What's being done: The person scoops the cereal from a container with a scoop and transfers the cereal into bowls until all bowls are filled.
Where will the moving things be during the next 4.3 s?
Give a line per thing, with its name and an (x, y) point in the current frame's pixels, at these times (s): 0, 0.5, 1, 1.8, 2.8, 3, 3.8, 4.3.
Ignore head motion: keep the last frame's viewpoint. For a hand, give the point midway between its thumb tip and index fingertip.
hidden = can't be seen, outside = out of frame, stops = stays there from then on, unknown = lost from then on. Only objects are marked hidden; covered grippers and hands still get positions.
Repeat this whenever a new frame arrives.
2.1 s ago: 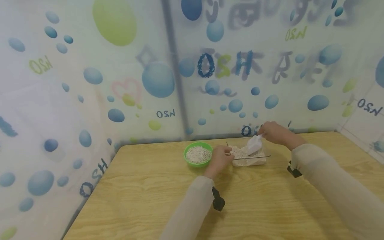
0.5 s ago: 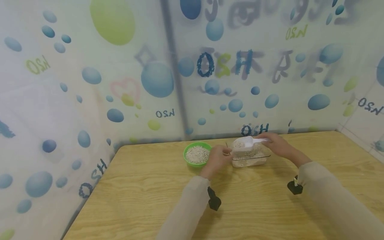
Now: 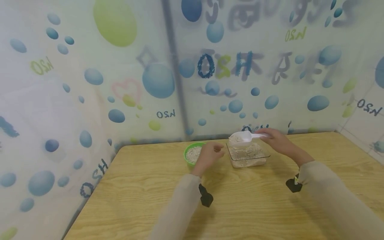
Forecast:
white plastic scoop: (245, 137) (228, 138) (215, 139) (212, 140) (212, 145) (212, 145) (221, 133) (244, 136)
left hand: (221, 149) (200, 145) (184, 148) (183, 154) (183, 153) (182, 153) (189, 149) (217, 149)
right hand: (254, 135) (236, 134) (223, 136) (218, 136) (216, 140) (216, 139) (229, 130) (250, 132)

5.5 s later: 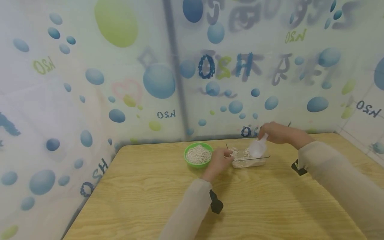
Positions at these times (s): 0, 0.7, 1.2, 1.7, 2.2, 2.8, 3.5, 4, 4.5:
white plastic scoop: (259, 147) (253, 151) (247, 152) (244, 149) (242, 148) (243, 148) (247, 146) (247, 141) (230, 140)
left hand: (230, 155) (230, 155) (230, 155) (231, 155) (230, 154) (230, 153) (230, 153) (220, 150) (198, 145)
right hand: (260, 139) (255, 145) (250, 148) (248, 144) (245, 143) (247, 144) (253, 143) (254, 139) (237, 137)

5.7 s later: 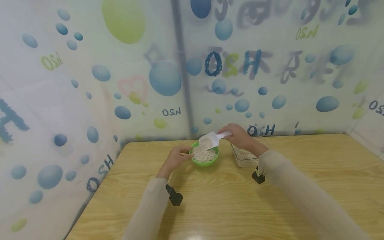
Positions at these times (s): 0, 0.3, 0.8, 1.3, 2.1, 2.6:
white plastic scoop: (212, 139) (215, 139) (218, 139) (227, 132) (258, 147) (259, 152)
right hand: (218, 136) (220, 136) (223, 135) (234, 129) (265, 142) (266, 148)

